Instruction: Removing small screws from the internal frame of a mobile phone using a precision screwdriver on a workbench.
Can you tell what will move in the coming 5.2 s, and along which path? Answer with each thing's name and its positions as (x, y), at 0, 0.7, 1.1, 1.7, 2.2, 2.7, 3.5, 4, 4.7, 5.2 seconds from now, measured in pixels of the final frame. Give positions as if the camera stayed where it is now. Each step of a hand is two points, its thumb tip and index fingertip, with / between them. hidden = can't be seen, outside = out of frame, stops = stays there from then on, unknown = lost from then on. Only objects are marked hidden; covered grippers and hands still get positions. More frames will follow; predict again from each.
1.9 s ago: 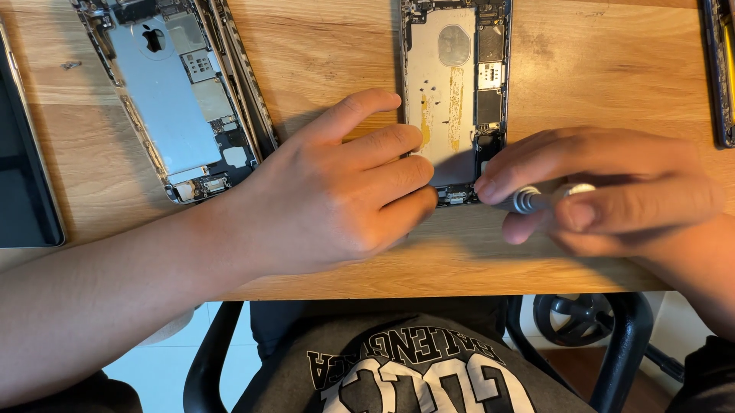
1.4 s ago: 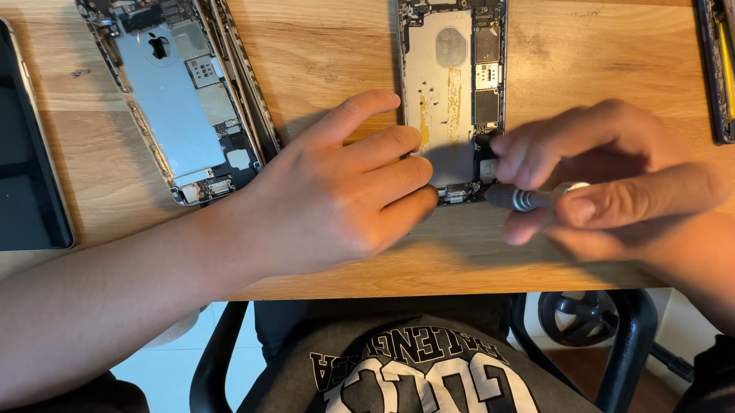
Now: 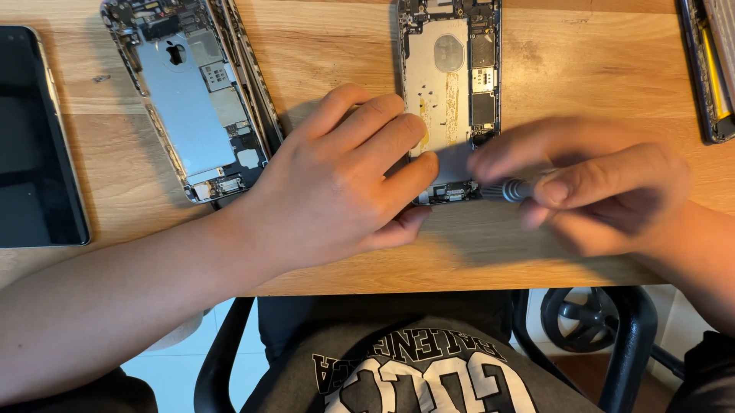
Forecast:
gray precision screwdriver: (517, 190) (523, 172) (563, 158) (509, 187) (515, 195) (510, 192) (510, 193) (502, 189) (543, 156) (491, 183)
left hand: (421, 200)/(412, 160) (461, 218)/(439, 184) (464, 179)/(447, 186) (458, 185)/(410, 198) (445, 172)/(417, 193) (444, 173)/(417, 193) (456, 181)/(418, 196) (445, 173)/(422, 197) (466, 185)/(448, 178) (442, 130)/(426, 146)
right hand: (528, 223)/(533, 196) (537, 208)/(560, 153) (555, 166)/(654, 122) (520, 211)/(524, 191) (530, 209)/(529, 207) (521, 221)/(525, 206) (501, 245)/(541, 193) (518, 216)/(517, 195) (511, 173)/(567, 123) (488, 194)/(513, 176)

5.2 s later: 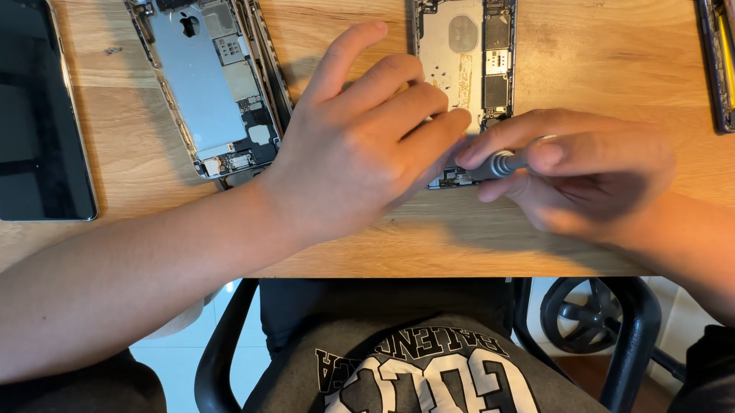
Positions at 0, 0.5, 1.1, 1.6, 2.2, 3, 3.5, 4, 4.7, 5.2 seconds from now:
gray precision screwdriver: (505, 164) (508, 195) (503, 190) (504, 197) (499, 183) (497, 178) (547, 140) (501, 172) (499, 197) (499, 185)
left hand: (459, 106)/(442, 123) (430, 111)/(421, 134) (430, 121)/(420, 139) (430, 119)/(424, 137) (441, 127)/(421, 158) (441, 134)/(417, 163) (461, 168)/(447, 170) (430, 126)/(419, 148) (426, 119)/(418, 144) (422, 129)/(425, 139)
right hand: (500, 178)/(531, 153) (490, 224)/(533, 209) (499, 218)/(529, 199) (524, 219)/(511, 217) (510, 203)/(519, 196) (504, 190)/(512, 178) (549, 179)/(583, 137) (512, 185)/(520, 167) (493, 231)/(513, 214) (492, 224)/(509, 198)

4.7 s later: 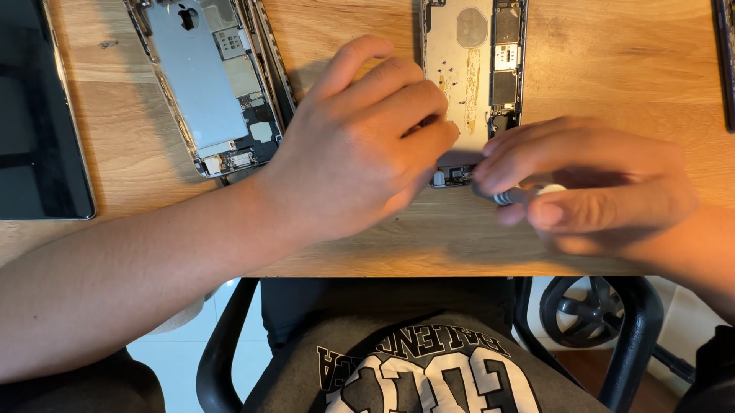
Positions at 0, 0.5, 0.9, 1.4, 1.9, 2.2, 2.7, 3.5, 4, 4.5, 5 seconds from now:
gray precision screwdriver: (510, 196) (509, 184) (506, 184) (506, 193) (503, 190) (502, 189) (530, 173) (553, 155) (483, 174) (476, 184) (476, 184)
left hand: (435, 116)/(427, 141) (430, 126)/(434, 136) (433, 115)/(417, 145) (425, 110)/(420, 139) (428, 113)/(425, 134) (426, 107)/(420, 140) (444, 141)/(437, 146) (430, 97)/(445, 116) (412, 106)/(411, 129) (421, 110)/(412, 131) (404, 134)/(432, 99)
right hand: (502, 230)/(525, 214) (501, 223)/(520, 197) (520, 203)/(532, 197) (489, 228)/(524, 206) (487, 223)/(521, 205) (493, 197)/(527, 204) (538, 198)/(574, 176) (566, 177)/(574, 141) (489, 203)/(498, 187) (458, 211)/(486, 204) (462, 231)/(491, 199)

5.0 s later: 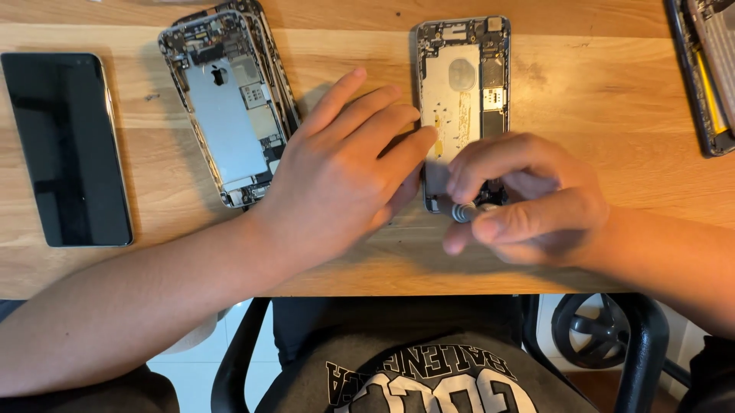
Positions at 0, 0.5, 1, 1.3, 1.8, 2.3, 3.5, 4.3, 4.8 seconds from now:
gray precision screwdriver: (466, 212) (460, 202) (465, 195) (461, 200) (483, 176) (466, 187) (518, 158) (474, 193) (478, 207)
left hand: (403, 166)/(426, 138) (415, 163)/(427, 139) (423, 160)/(423, 142) (418, 158)/(422, 141) (420, 161)/(421, 150) (419, 165)/(417, 160) (452, 185)/(443, 185) (419, 149)/(417, 167) (423, 152)/(415, 171)
right hand: (456, 253)/(478, 226) (460, 211)/(474, 206) (467, 199)/(478, 187) (464, 206)/(474, 204) (479, 186)/(503, 153) (463, 194)/(480, 185) (520, 170)/(564, 121) (474, 202)/(484, 198) (463, 238)/(505, 216)

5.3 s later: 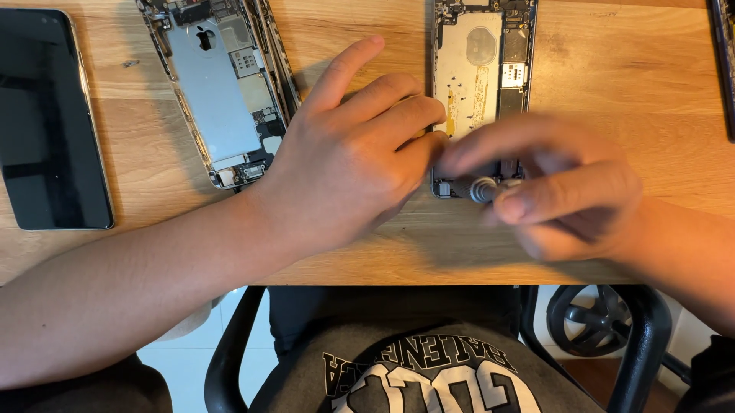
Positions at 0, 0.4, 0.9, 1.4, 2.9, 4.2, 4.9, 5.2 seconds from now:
gray precision screwdriver: (486, 190) (486, 193) (481, 187) (488, 185) (479, 194) (488, 184) (558, 142) (598, 87)
left hand: (427, 123)/(424, 150) (426, 122)/(423, 147) (417, 121)/(419, 150) (430, 124)/(427, 146) (425, 135)/(422, 151) (426, 144)/(422, 156) (467, 156)/(448, 164) (474, 147)/(463, 142)
right hand: (492, 215)/(506, 205) (471, 208)/(502, 208) (471, 218)/(500, 195) (483, 208)/(515, 195) (461, 219)/(491, 211) (491, 214)/(504, 206) (550, 159)/(532, 126) (564, 103)/(553, 94)

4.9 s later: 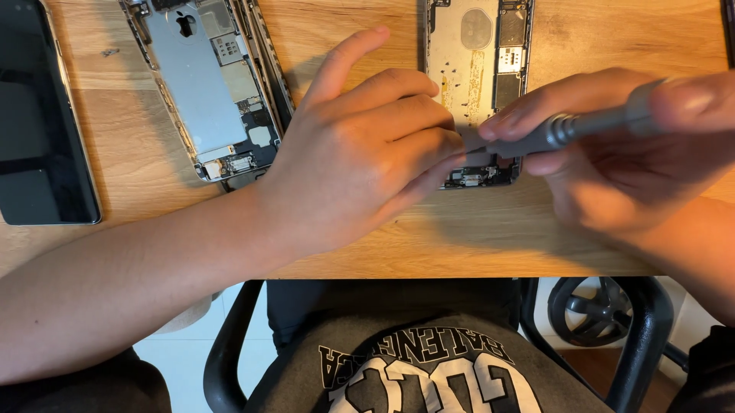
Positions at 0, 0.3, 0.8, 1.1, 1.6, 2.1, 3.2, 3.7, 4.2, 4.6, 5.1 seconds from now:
gray precision screwdriver: (560, 131) (603, 72) (583, 28) (572, 26) (582, 173) (575, 183) (580, 217) (578, 206) (633, 77) (548, 55) (551, 82)
left hand: (464, 147)/(445, 155) (472, 137)/(460, 132) (452, 176)/(449, 183) (445, 175)/(441, 181) (445, 180)/(441, 186) (441, 180)/(442, 183) (448, 143)/(426, 155) (444, 127)/(428, 149) (433, 127)/(423, 136) (436, 121)/(420, 139) (455, 130)/(441, 127)
right hand: (552, 149)/(533, 115) (567, 89)/(555, 81) outside/(581, 20) outside/(616, 29) (594, 212)/(628, 156) (627, 182)/(544, 178) (606, 261)/(565, 215) (586, 242)/(578, 213) (603, 81)/outside (525, 70)/(630, 12) (558, 97)/(641, 4)

